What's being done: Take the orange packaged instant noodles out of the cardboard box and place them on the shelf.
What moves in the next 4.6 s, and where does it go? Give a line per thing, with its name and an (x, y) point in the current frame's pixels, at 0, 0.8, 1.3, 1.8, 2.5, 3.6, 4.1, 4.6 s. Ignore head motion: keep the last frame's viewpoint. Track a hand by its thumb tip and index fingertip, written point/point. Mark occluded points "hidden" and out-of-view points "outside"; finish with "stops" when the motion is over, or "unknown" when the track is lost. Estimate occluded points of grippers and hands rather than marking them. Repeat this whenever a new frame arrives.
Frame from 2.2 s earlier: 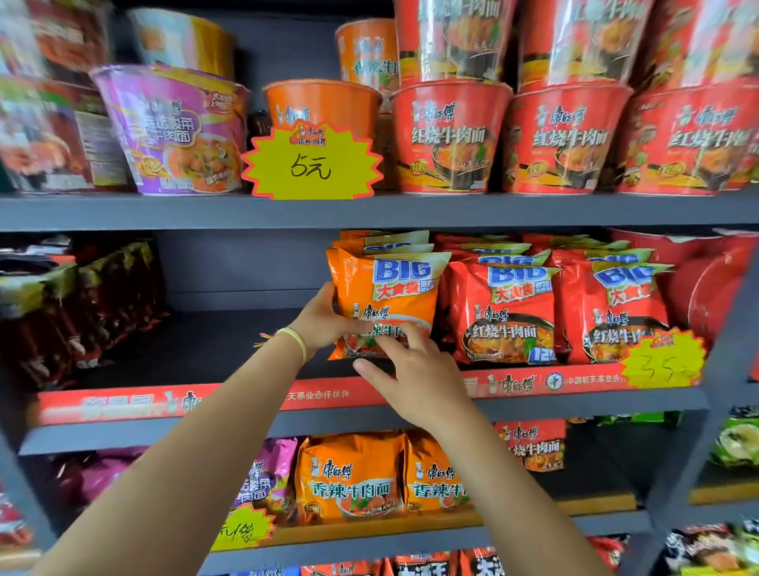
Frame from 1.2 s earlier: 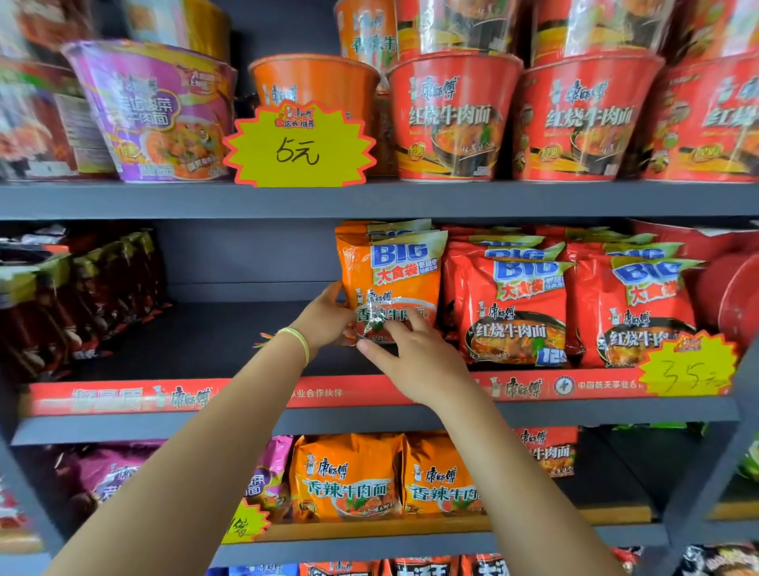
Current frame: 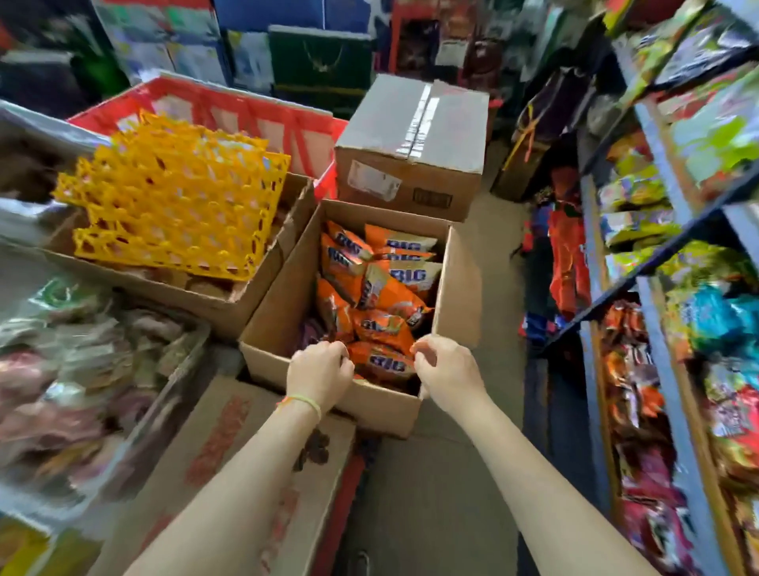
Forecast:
orange BIG instant noodle packet: (382, 329) (369, 321) (369, 293) (310, 303) (311, 296) (505, 473) hidden hidden
orange BIG instant noodle packet: (382, 362) (382, 362) (382, 362) (382, 362) (365, 344) (605, 478) hidden hidden
left hand: (347, 357)/(344, 359) (342, 331)/(338, 345) (344, 322)/(327, 299) (310, 312)/(296, 304) (308, 307)/(292, 305) (571, 336)/(569, 363) unknown
right hand: (419, 355)/(411, 352) (388, 323)/(391, 319) (400, 269)/(401, 279) (375, 294)/(381, 290) (370, 321)/(371, 330) (656, 354)/(650, 384) unknown

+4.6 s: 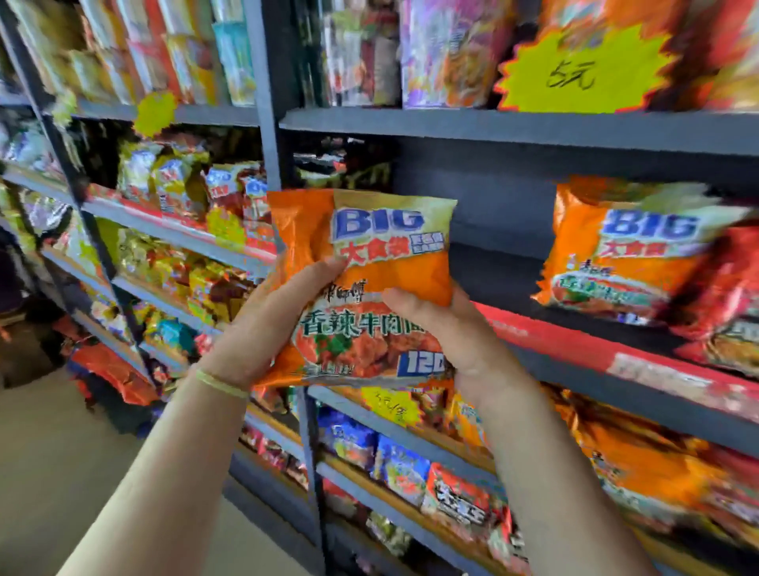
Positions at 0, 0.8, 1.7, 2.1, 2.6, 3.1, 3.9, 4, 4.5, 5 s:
orange BIG instant noodle packet: (362, 289) (631, 238) (621, 265) (632, 269) (626, 267) (546, 252) stops
left hand: (351, 243)/(344, 253) (610, 268)/(584, 239) (624, 288)/(581, 247) (612, 271)/(569, 235) (597, 264)/(573, 256) (312, 310)/(316, 319) outside outside outside outside
right hand: (381, 299)/(383, 271) (633, 282)/(691, 242) (623, 285)/(735, 232) (634, 304)/(680, 245) (576, 297)/(612, 238) (349, 312)/(349, 320) outside outside outside outside

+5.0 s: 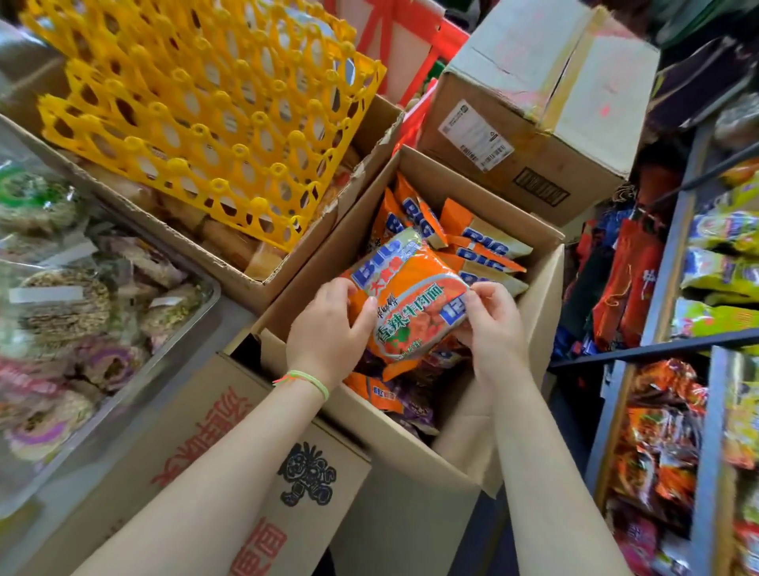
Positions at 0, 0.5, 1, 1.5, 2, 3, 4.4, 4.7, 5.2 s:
orange BIG instant noodle packet: (409, 297) (365, 300) (361, 306) (452, 315) outside hidden hidden hidden hidden
orange BIG instant noodle packet: (444, 301) (441, 297) (420, 319) (551, 358) outside hidden hidden hidden hidden
left hand: (373, 296)/(354, 293) (371, 306)/(331, 244) (370, 307)/(341, 248) (479, 333)/(409, 238) outside unknown
right hand: (471, 288)/(464, 296) (433, 321)/(439, 310) (420, 319)/(439, 318) (622, 364)/(589, 344) outside unknown

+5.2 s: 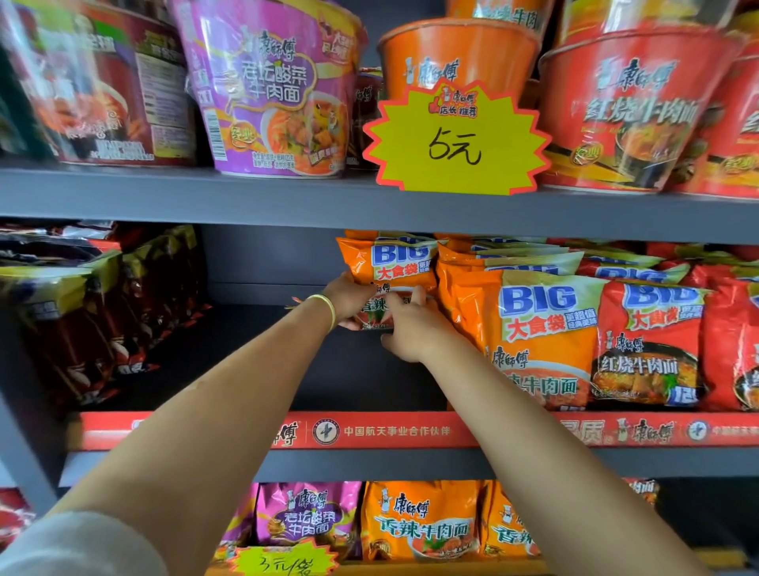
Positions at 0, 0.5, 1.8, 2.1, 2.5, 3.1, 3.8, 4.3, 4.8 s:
left hand: (385, 284)/(375, 281) (360, 272)/(359, 278) (340, 327)/(352, 274) (237, 328)/(258, 319) outside unknown
right hand: (387, 336)/(387, 295) (366, 309)/(374, 259) (379, 340)/(383, 278) (296, 335)/(289, 335) outside unknown

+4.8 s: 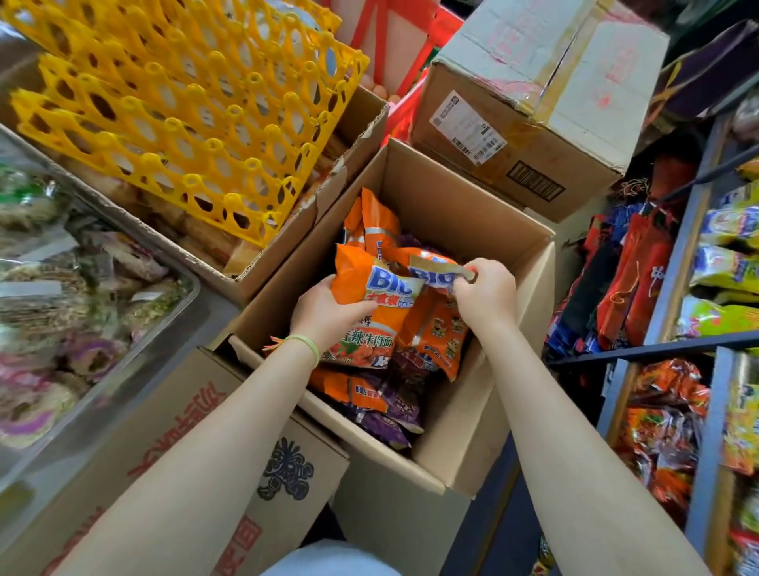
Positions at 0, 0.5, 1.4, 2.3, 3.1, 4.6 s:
orange BIG instant noodle packet: (370, 306) (471, 324) hidden hidden hidden hidden
orange BIG instant noodle packet: (434, 306) (700, 361) hidden hidden hidden hidden
left hand: (380, 300)/(360, 285) (478, 289)/(459, 277) unknown
right hand: (464, 271)/(465, 271) outside unknown

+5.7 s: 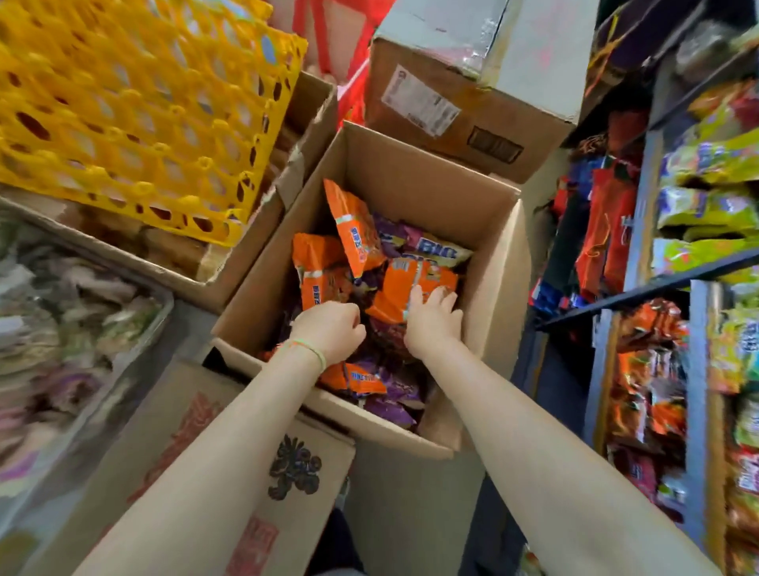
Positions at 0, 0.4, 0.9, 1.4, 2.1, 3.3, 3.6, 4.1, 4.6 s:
orange BIG instant noodle packet: (413, 290) (414, 283) (400, 307) (348, 339) (364, 317) hidden hidden hidden hidden
orange BIG instant noodle packet: (353, 228) (353, 228) (353, 228) (351, 229) (439, 244) hidden hidden hidden hidden
left hand: (361, 320)/(356, 323) (358, 308)/(356, 314) (383, 311)/(374, 269) (355, 306)/(339, 316) (376, 291)/(362, 289) unknown
right hand: (414, 322)/(422, 282) (416, 303)/(416, 280) (398, 280)/(394, 286) (353, 266)/(355, 255) (476, 217)/(476, 219) unknown

